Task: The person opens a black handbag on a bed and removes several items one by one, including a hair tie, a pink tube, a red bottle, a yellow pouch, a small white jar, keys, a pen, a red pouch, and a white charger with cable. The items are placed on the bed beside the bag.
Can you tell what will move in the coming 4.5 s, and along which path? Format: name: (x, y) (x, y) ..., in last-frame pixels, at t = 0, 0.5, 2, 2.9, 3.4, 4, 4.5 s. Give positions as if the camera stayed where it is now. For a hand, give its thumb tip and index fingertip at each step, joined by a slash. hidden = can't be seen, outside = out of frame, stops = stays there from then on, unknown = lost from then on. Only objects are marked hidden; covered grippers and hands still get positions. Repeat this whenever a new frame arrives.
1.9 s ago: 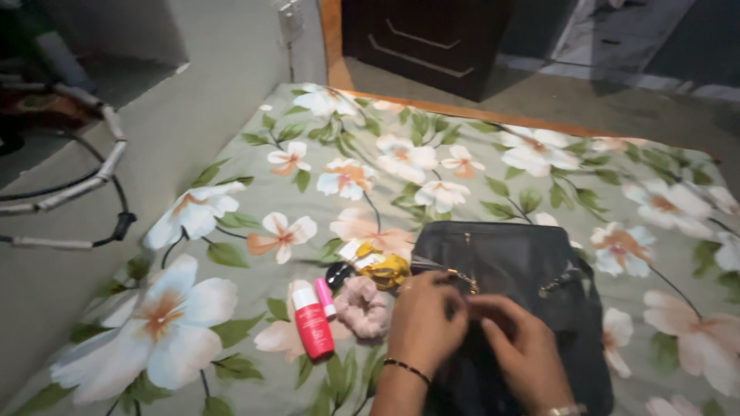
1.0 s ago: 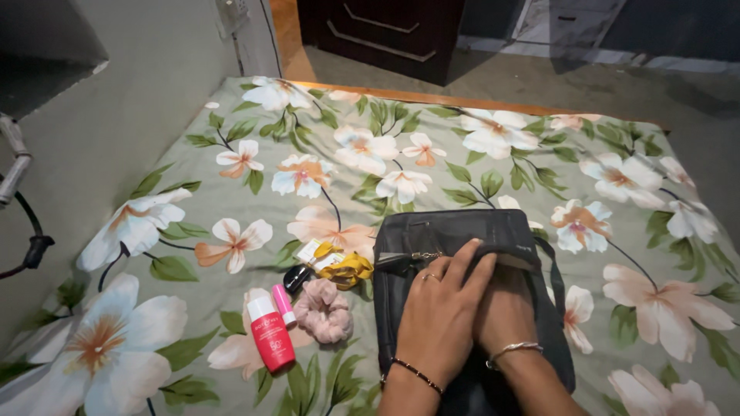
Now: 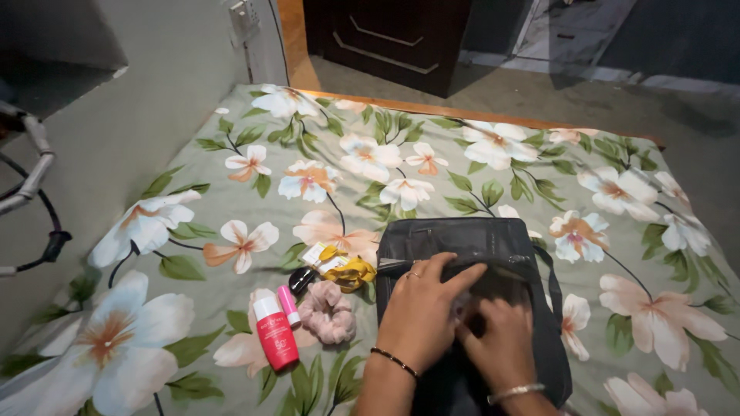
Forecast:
black handbag: (472, 310) (464, 326) (462, 325) (464, 300) (460, 293) (464, 297) (465, 299)
small white cream jar: hidden (439, 323) (308, 359) stops
left hand: (455, 316)/(478, 269) (429, 320)/(416, 304) (449, 335)/(437, 301) (464, 342)/(440, 307) (451, 307)/(434, 279) (432, 320)/(433, 290) (423, 314)/(432, 276)
right hand: (458, 327)/(470, 317) (444, 348)/(454, 323) (453, 311)/(449, 299) (426, 229)/(430, 225) (430, 263)/(434, 233) (436, 276)/(432, 239) (437, 275)/(436, 245)

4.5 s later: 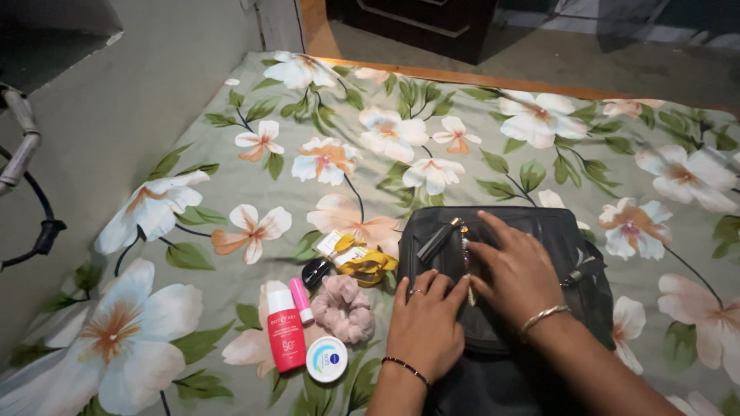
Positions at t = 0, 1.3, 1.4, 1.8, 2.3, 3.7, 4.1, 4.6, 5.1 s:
silver key with pink keychain: hidden (471, 252) (461, 246) (369, 271) (303, 247) (283, 265) stops
left hand: (454, 323)/(466, 280) (459, 280)/(463, 268) (439, 281)/(447, 271) (337, 288)/(341, 287) (267, 262)/(259, 248) (448, 301)/(457, 272) (472, 282)/(470, 257) (477, 278)/(467, 274) (477, 272)/(465, 267)
right hand: (472, 278)/(473, 244) (489, 224)/(474, 237) (480, 222)/(470, 231) (397, 266)/(385, 263) (312, 238)/(305, 243) (465, 284)/(484, 249) (486, 267)/(507, 249) (499, 268)/(520, 258) (488, 279)/(500, 271)

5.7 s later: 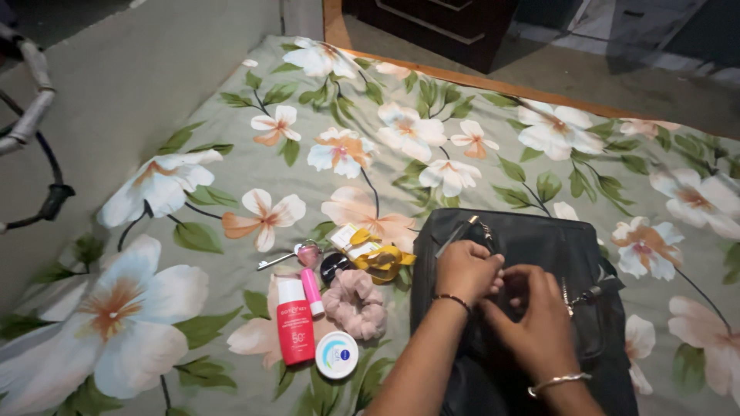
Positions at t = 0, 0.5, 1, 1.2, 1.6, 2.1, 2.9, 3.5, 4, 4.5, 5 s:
black handbag: (520, 310) (525, 311) (520, 301) (520, 301) (520, 301) (520, 301) (528, 300) (521, 312) (512, 314) (516, 323) (507, 319)
black key with yellow keychain: hidden (495, 260) (464, 242) (388, 262) (353, 262) (316, 229) (318, 239) stops
left hand: (502, 254)/(496, 259) (475, 266)/(467, 263) (447, 262)/(448, 256) (372, 270)/(374, 253) (320, 277)/(324, 264) (326, 256)/(318, 226) (446, 301)/(446, 249) (452, 308)/(474, 254) (450, 306)/(450, 269) (438, 303)/(446, 302) (483, 376)/(474, 375)
right hand: (485, 303)/(508, 271) (484, 296)/(508, 261) (476, 291)/(460, 277) (416, 313)/(396, 299) (364, 274)/(360, 260) (324, 229)/(315, 223) (478, 233)/(469, 220) (512, 305)/(489, 275) (500, 359)/(489, 341) (472, 388)/(476, 373) (483, 363)/(476, 383)

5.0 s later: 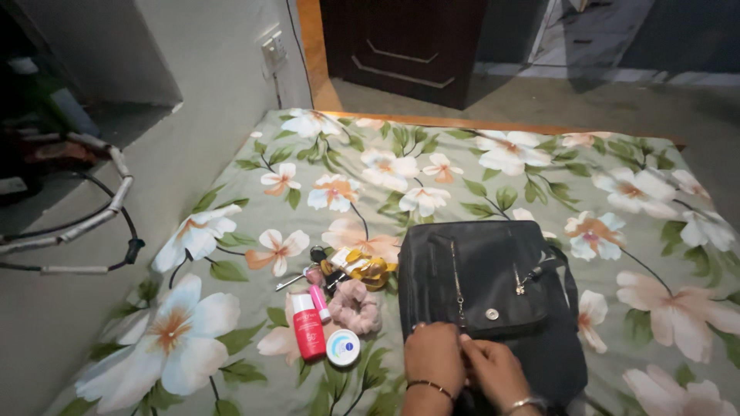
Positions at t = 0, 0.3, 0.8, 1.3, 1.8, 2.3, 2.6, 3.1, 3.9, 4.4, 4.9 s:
black handbag: (488, 310) (482, 311) (484, 305) (479, 304) (479, 311) (478, 309) (471, 311) (472, 302) (478, 308) (480, 311) (473, 312)
left hand: (457, 344)/(450, 345) (457, 337)/(450, 337) (430, 280)/(448, 291) (457, 283)/(440, 289) (499, 369)/(504, 324) (509, 398)/(507, 380) (506, 411)/(503, 385) (406, 375)/(401, 361) (431, 413)/(431, 410) outside (487, 413)/outside
right hand: (462, 340)/(461, 361) (460, 348)/(458, 345) (471, 356)/(478, 356) (545, 338)/(558, 347) (557, 286)/(569, 291) (597, 357)/(593, 347) (582, 378)/(579, 355) (566, 384)/(575, 352) (546, 412)/(578, 372) (513, 412)/outside outside

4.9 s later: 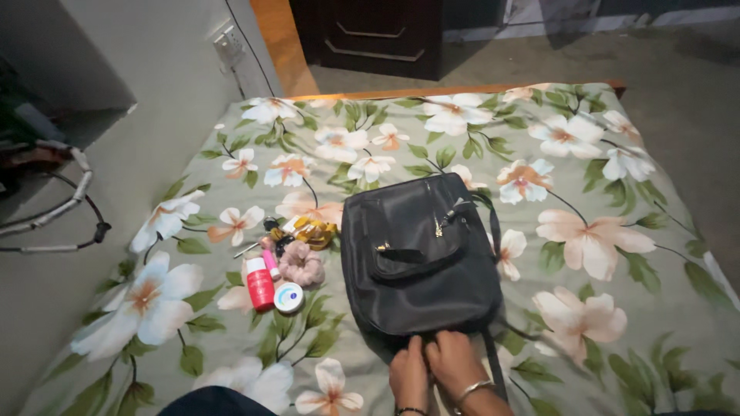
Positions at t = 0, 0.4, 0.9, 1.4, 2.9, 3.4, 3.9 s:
left hand: (415, 336)/(420, 355) (415, 337)/(415, 349) (405, 318)/(406, 331) (409, 300)/(411, 302) (399, 289)/(396, 264) (392, 285)/(390, 262) (385, 285)/(389, 266)
right hand: (429, 341)/(435, 344) (425, 342)/(438, 346) (453, 348)/(449, 347) (533, 300)/(529, 297) (436, 294)/(452, 265) (390, 286)/(394, 277) (414, 314)/(416, 296)

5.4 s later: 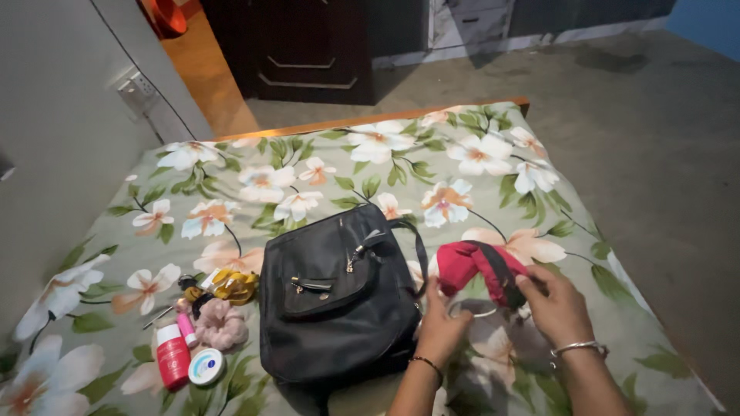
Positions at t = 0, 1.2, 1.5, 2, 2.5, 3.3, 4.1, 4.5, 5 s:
red pouch with black zipper: (480, 269) (493, 279) stops
white charger with cable: (472, 310) (472, 310) (472, 310) (472, 310) (437, 372) (419, 333) (473, 297) (462, 307) (461, 299)
left hand: (470, 313)/(433, 270) (362, 382)/(341, 356) (308, 352)/(318, 319) (299, 352)/(313, 319) (301, 353)/(303, 332) (391, 352)/(423, 325) (468, 310)/(470, 287) (462, 331)/(451, 306) (361, 344)/(359, 327)
right hand: (519, 280)/(524, 273) (436, 316)/(435, 304) (348, 365)/(346, 353) (324, 343)/(324, 323) (339, 394)/(336, 359) (398, 300)/(406, 285) (500, 276)/(489, 278) (491, 276)/(503, 275) (435, 308)/(440, 286)

